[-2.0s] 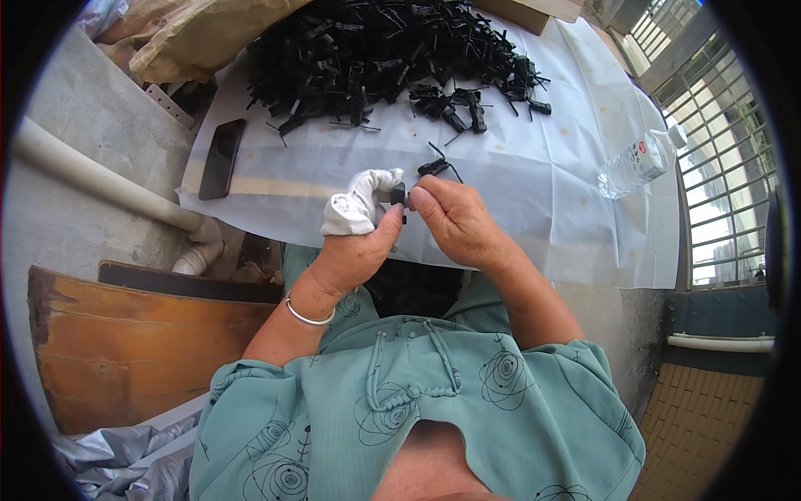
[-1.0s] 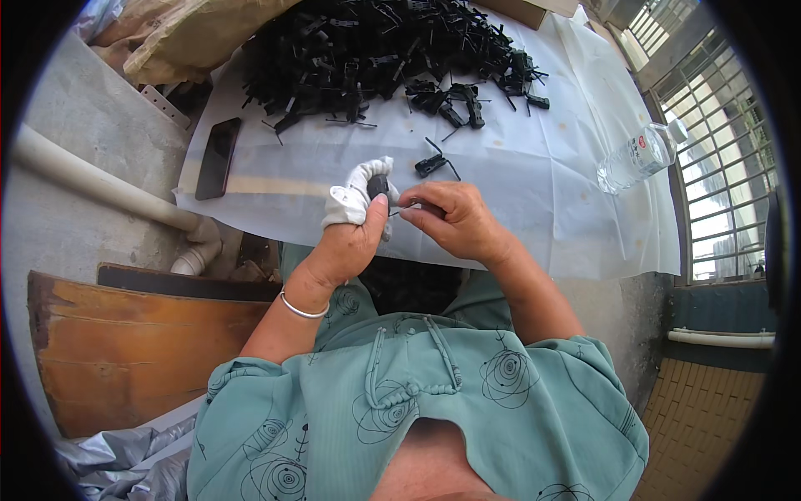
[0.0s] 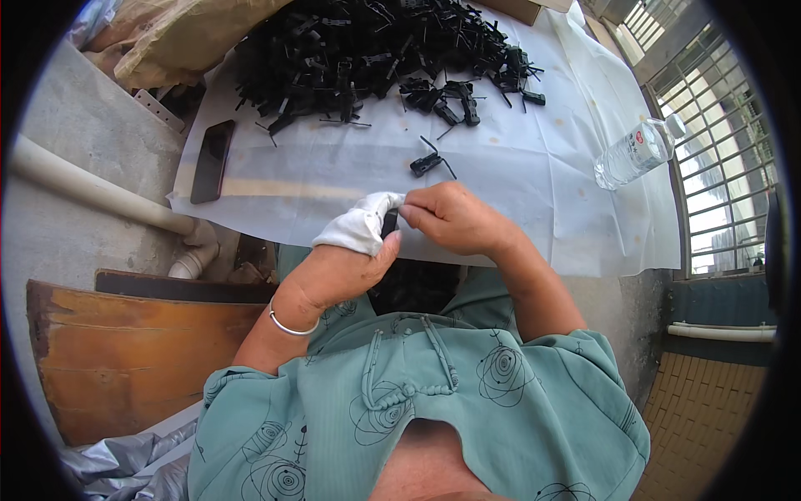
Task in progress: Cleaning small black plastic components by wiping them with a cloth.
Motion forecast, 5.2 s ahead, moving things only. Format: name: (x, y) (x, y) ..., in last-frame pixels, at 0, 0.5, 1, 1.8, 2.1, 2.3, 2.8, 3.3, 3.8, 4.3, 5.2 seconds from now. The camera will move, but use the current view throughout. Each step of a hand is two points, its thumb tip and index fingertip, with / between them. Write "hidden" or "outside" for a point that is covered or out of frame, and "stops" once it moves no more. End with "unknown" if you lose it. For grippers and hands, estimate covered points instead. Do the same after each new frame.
small black plastic component: (425, 163) (429, 172) (407, 212) (390, 196) (385, 199) (380, 190) (385, 195) (386, 200) hidden hidden hidden
bunch of black plastic components: (332, 81) (332, 81) (332, 81) (332, 81) (332, 81) (332, 81) (332, 81) (332, 81) (338, 84) (418, 108) (392, 123)
small thin metal tool: hidden hidden hidden hidden hidden hidden hidden hidden (462, 201) (480, 179) hidden
left hand: (396, 232)/(399, 205) (371, 190)/(377, 178) (389, 192)/(407, 191) (393, 210)/(392, 183) (386, 209)/(387, 182) (394, 199)/(383, 171) (392, 211)/(403, 183) (393, 215)/(396, 194) (331, 69)/(311, 50) (420, 149)/(420, 115) (364, 182)/(362, 161)
right hand: (403, 215)/(411, 221) (425, 185)/(431, 172) (414, 183)/(408, 189) (395, 200)/(407, 211) (388, 193)/(392, 209) (404, 186)/(406, 194) (399, 200)/(409, 200) (391, 207)/(398, 223) (444, 199)/(457, 210) (467, 177)/(476, 187) (424, 185)/(422, 162)

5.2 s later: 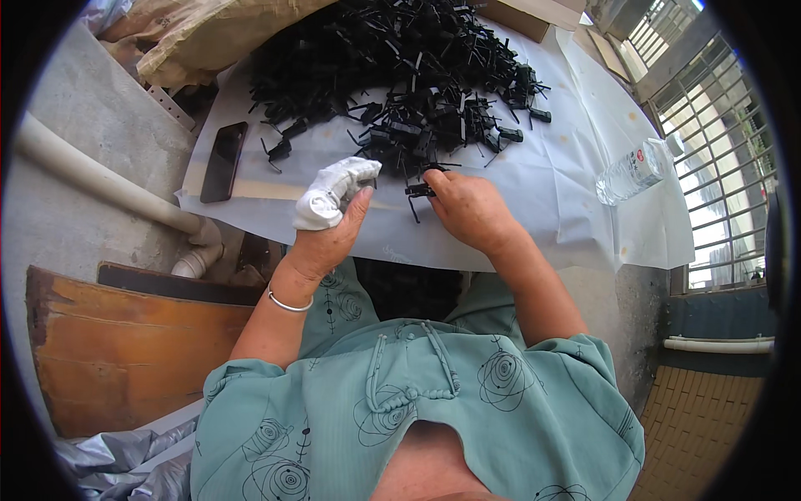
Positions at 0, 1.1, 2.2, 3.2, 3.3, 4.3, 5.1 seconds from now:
small black plastic component: (422, 190) (412, 228) (391, 204) hidden hidden hidden hidden
small black plastic component: hidden hidden (412, 168) (412, 168) (421, 173) (414, 206) (405, 223)
left hand: (375, 191)/(374, 171) (411, 221)/(416, 202) (397, 211)/(400, 182) (397, 227)/(399, 206) (396, 223)/(397, 204) (408, 211)/(404, 194) (406, 232)/(405, 210)
right hand: (431, 196)/(430, 174) (412, 208)/(430, 199) (419, 228)/(422, 220) (419, 177)/(439, 178) (417, 177)/(436, 178) (405, 245)/(407, 230) (410, 223)/(413, 236)

